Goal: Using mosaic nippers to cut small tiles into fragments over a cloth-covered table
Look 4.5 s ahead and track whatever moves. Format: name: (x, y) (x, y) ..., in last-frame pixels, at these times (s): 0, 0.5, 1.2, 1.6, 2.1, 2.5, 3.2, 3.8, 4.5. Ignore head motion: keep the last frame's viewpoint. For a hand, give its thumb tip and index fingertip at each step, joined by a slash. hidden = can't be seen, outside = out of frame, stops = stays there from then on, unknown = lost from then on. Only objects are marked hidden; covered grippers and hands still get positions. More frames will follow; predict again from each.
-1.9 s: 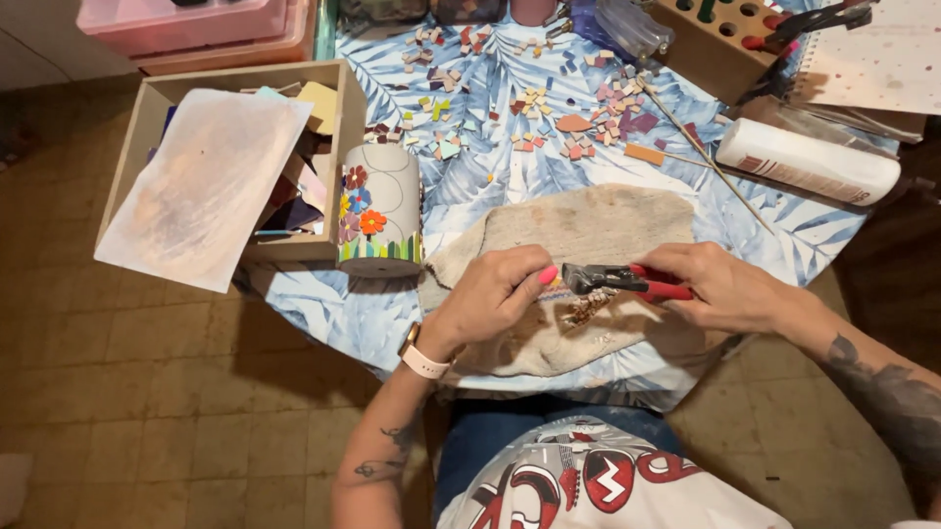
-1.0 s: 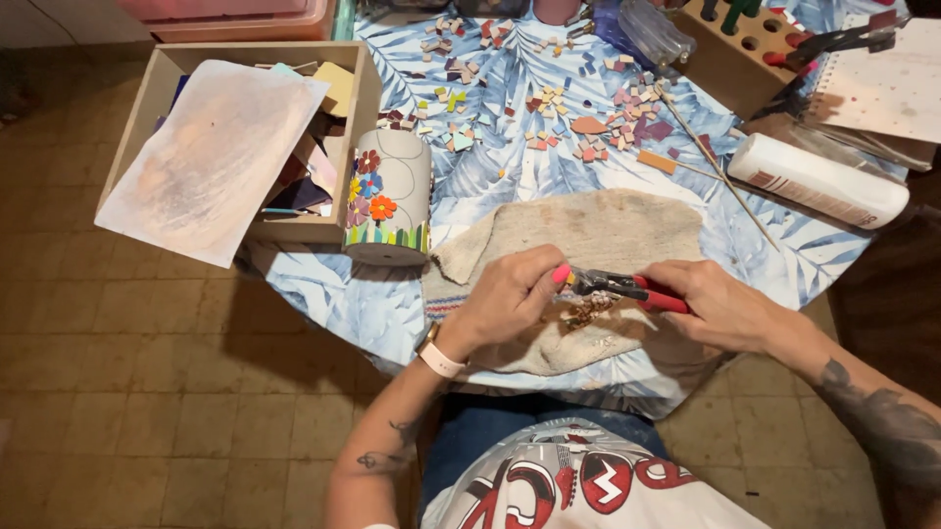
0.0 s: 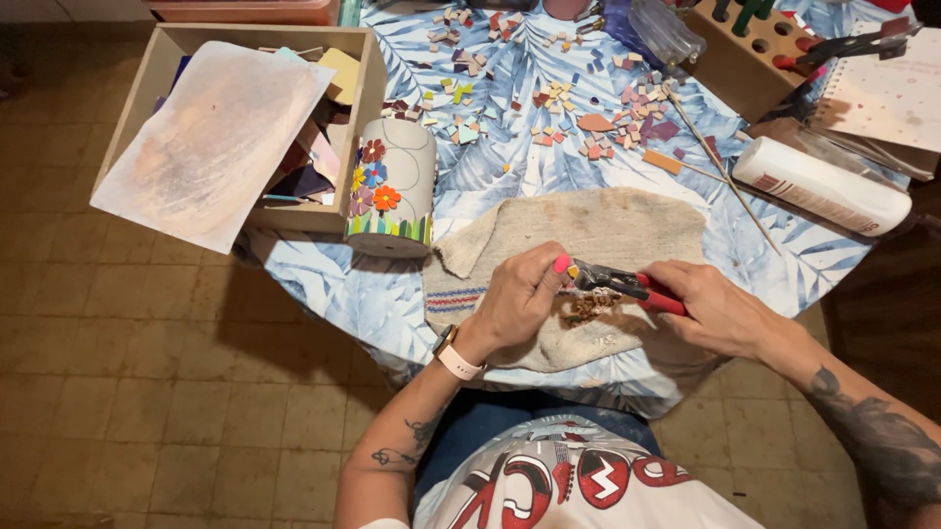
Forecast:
left hand: (565, 262)/(557, 285) (569, 263)/(559, 283) (571, 266)/(559, 284) (572, 263)/(566, 283) (574, 264)/(569, 282) (576, 266)/(571, 285) (574, 265)/(570, 285) (577, 273)/(571, 286) (581, 274)/(574, 282)

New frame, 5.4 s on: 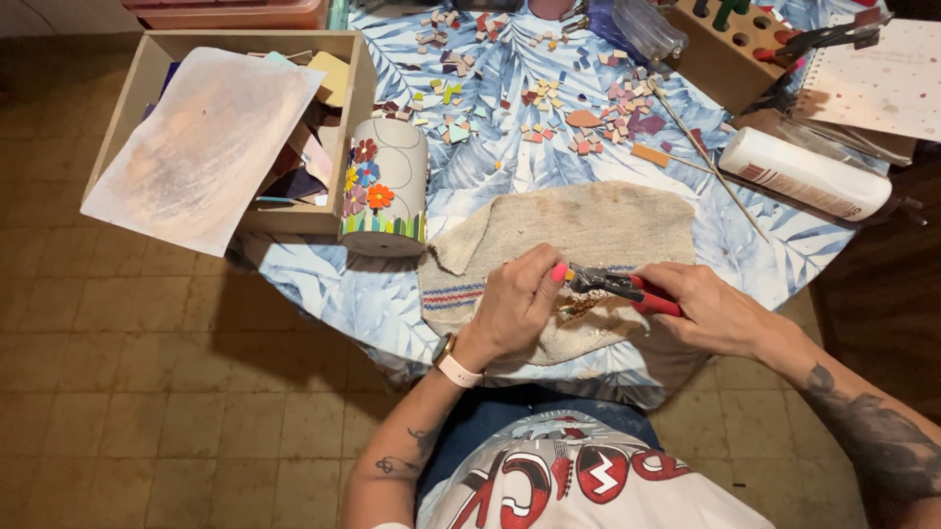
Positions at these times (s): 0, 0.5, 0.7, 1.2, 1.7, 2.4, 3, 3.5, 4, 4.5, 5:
red-handled mosaic nippers: (623, 287) (623, 288) (625, 288) (627, 287) (626, 287) (627, 285) (632, 269) (646, 269) (647, 276) (625, 286) (625, 285)
small yellow tile piece: (569, 275) hidden hidden hidden hidden hidden hidden (595, 280) (595, 276) (575, 269) (579, 274)
left hand: (560, 270)/(563, 283) (567, 275)/(564, 284) (567, 272)/(565, 284) (569, 272)/(567, 284) (568, 272)/(568, 285) (570, 269)/(569, 283) (570, 269)/(569, 288) (587, 278)/(587, 298) (590, 270)/(591, 292) (570, 258)/(562, 282) (578, 270)/(569, 282)
right hand: (654, 316)/(637, 291) (655, 318)/(637, 290) (657, 318)/(641, 290) (659, 318)/(639, 289) (660, 316)/(647, 296) (658, 317)/(636, 286) (639, 306)/(633, 279) (585, 297)/(599, 270) (593, 295)/(608, 273) (659, 315)/(643, 290) (656, 317)/(638, 289)

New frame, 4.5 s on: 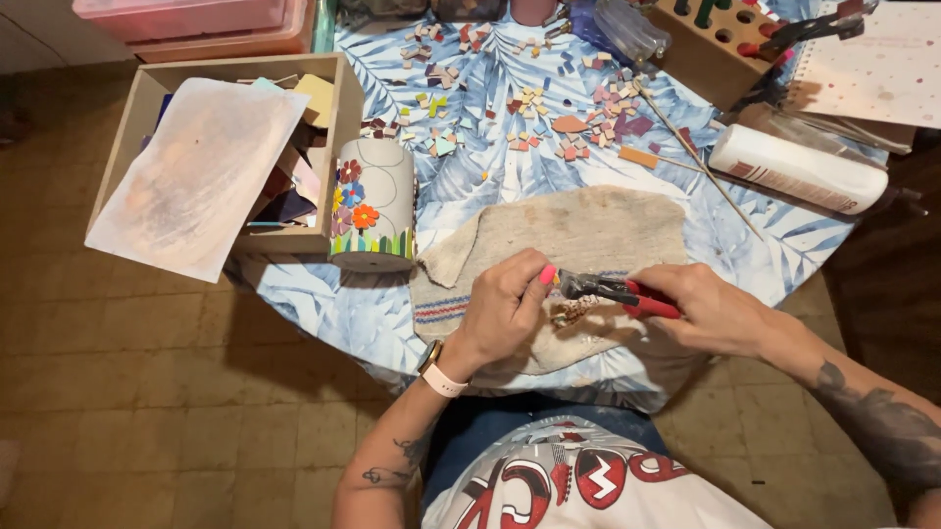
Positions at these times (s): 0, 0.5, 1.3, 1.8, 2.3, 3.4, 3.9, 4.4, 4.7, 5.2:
red-handled mosaic nippers: (613, 291) (613, 291) (615, 291) (612, 289) (614, 289) (617, 286) (622, 288) (635, 269) (694, 240) (731, 196)
left hand: (549, 269)/(544, 292) (558, 281)/(551, 292) (559, 276)/(552, 291) (555, 276)/(554, 291) (556, 275)/(556, 291) (561, 272)/(561, 289) (563, 276)/(563, 293) (540, 258)/(542, 280) (543, 285)/(534, 275) (523, 62)/(530, 61)
right hand: (649, 319)/(632, 295) (646, 322)/(627, 294) (648, 319)/(634, 296) (644, 321)/(628, 292) (648, 319)/(638, 300) (649, 317)/(635, 286) (656, 317)/(649, 302) (664, 308)/(651, 282) (681, 274)/(681, 242) (705, 225)/(700, 214)

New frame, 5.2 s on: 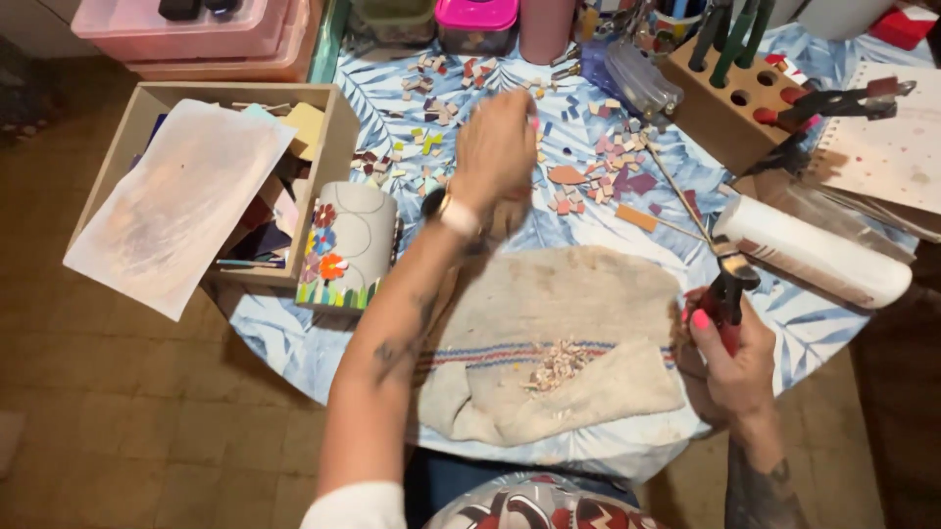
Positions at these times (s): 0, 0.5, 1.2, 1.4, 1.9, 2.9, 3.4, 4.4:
red-handled mosaic nippers: (731, 288) (707, 290) (693, 281) (709, 295) (601, 357) (597, 348) (590, 351) (582, 352)
small yellow tile piece: hidden hidden (585, 240) (542, 323) (534, 363) (532, 365) (536, 376) (497, 352)
left hand: (519, 120)/(528, 118) (554, 87)/(545, 60) (587, 239)/(587, 224) (530, 322)/(542, 309) (522, 353)/(524, 353) (514, 366)/(521, 355) (530, 371)/(525, 391) (489, 345)/(495, 368)
right hand: (698, 316)/(696, 300) (683, 313)/(681, 298) (671, 306)/(679, 289) (671, 322)/(668, 318) (532, 381)/(554, 358) (541, 371)/(561, 349) (543, 388)/(553, 361) (597, 386)/(591, 363)

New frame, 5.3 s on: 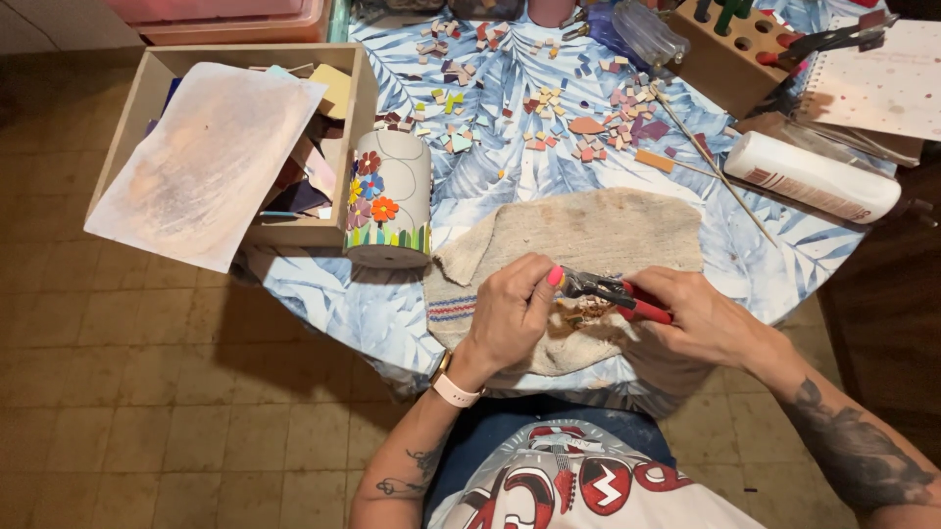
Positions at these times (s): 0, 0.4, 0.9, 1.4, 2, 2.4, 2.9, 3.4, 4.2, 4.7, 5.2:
red-handled mosaic nippers: (612, 292) (616, 292) (618, 292) (624, 289) (620, 300) (620, 302) (620, 299) (623, 296) (629, 304) stops
small yellow tile piece: (562, 279) (563, 278) (563, 276) (561, 281) (565, 294) (568, 295) (569, 292) (575, 288) (577, 297) stops
left hand: (558, 273)/(556, 293) (556, 271)/(554, 293) (555, 269)/(553, 294) (556, 271)/(549, 289) (561, 286)/(559, 294) (562, 288)/(566, 294) (565, 288)/(560, 303) (569, 286)/(566, 303) (576, 288)/(558, 295) (571, 294)/(562, 292) (567, 298)/(566, 294)
right hand: (644, 326)/(627, 296) (643, 321)/(631, 303) (648, 319)/(633, 297) (658, 322)/(638, 291) (652, 328)/(629, 301) (648, 330)/(627, 304) (652, 328)/(635, 306) (658, 326)/(648, 308) (660, 327)/(630, 300) stops

